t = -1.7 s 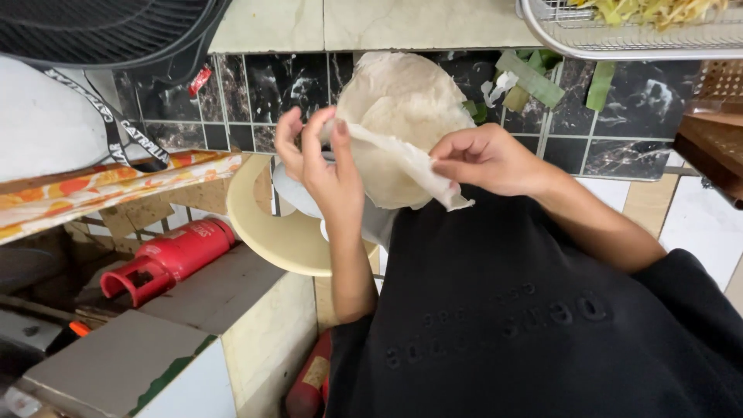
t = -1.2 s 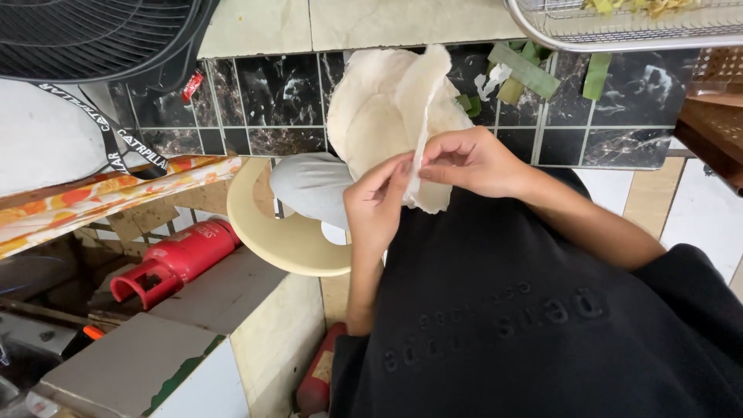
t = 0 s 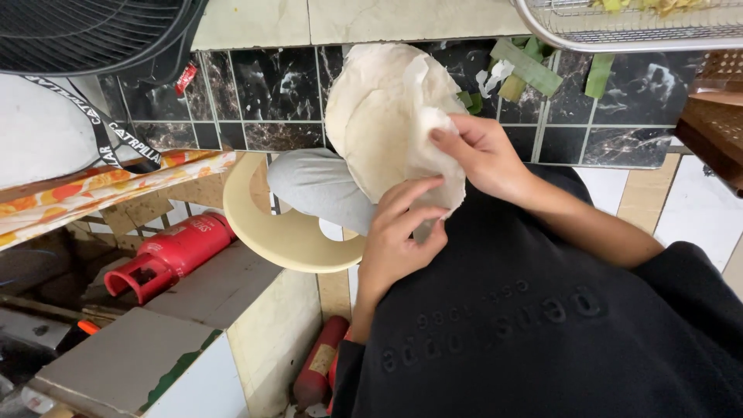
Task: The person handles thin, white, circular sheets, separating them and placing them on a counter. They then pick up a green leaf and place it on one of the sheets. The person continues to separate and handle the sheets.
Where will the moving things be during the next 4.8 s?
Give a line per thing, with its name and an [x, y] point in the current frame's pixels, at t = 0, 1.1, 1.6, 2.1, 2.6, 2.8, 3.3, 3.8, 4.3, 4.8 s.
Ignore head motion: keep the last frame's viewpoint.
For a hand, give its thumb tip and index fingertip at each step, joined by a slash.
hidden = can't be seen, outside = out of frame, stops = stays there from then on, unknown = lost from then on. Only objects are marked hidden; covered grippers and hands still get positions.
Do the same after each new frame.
thin white round wrapper sheets: [434, 151] [388, 113] [444, 128] [429, 123] [399, 134] [414, 136] [416, 143] [404, 150] [408, 125] [385, 124]
left hand: [443, 217]/[449, 214] [430, 195]/[441, 163] [426, 193]/[456, 175] [417, 172]/[401, 137] [367, 155]/[373, 148] [404, 153]/[404, 149] [355, 158]/[366, 155] [353, 164]/[358, 165] [392, 161]/[365, 146] [381, 149]/[387, 165]
right hand: [443, 131]/[434, 142] [449, 150]/[431, 154] [467, 116]/[452, 120] [412, 180]/[409, 185] [429, 147]/[426, 152] [405, 151]/[414, 129] [448, 99]/[450, 107] [440, 101]/[445, 106] [415, 135]/[412, 121] [410, 159]/[427, 187]

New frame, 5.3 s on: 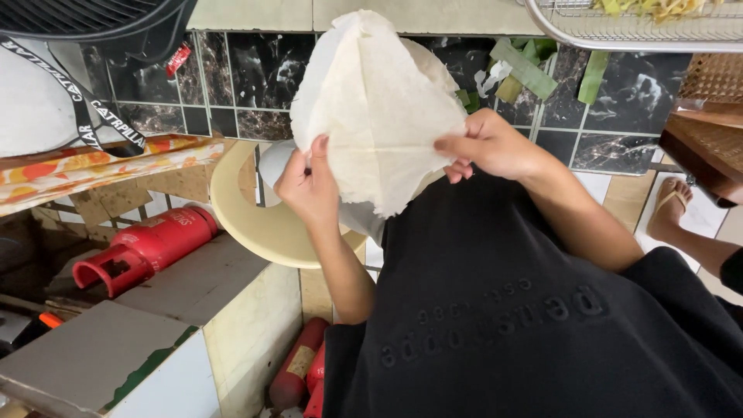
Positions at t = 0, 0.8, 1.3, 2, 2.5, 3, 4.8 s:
thin white round wrapper sheets: [371, 118] [381, 113] [378, 141] [374, 113] [372, 128] [395, 130] [242, 183]
left hand: [320, 143]/[323, 153] [342, 134]/[342, 125] [304, 142]/[304, 137] [368, 139]/[358, 135] [384, 128]/[357, 116] [356, 152]/[352, 150] [242, 179]/[257, 194]
right hand: [436, 145]/[464, 170] [430, 104]/[433, 101] [429, 102]/[432, 99] [448, 89]/[449, 84] [412, 124]/[396, 130] [444, 89]/[442, 76] outside

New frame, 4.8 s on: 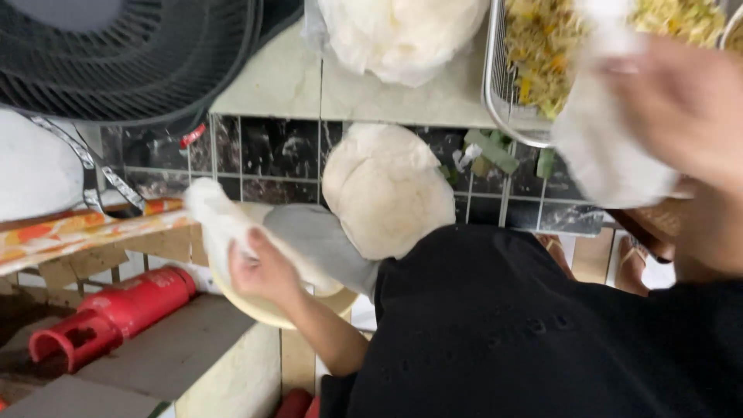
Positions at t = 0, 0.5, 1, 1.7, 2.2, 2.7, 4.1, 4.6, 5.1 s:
thin white round wrapper sheets: [244, 238] [300, 241] [354, 213] [355, 182] [388, 159] [370, 161] [378, 175] [388, 188] [389, 192]
single thin white round wrapper: [606, 128] [494, 85] [392, 46] stops
left hand: [245, 234]/[257, 248] [267, 253]/[276, 260] [327, 244]/[323, 245] [290, 191]/[285, 187] [382, 198]/[371, 176] [385, 209]/[371, 190] [394, 184]/[390, 171] [396, 196]/[398, 187] [385, 206]/[388, 200]

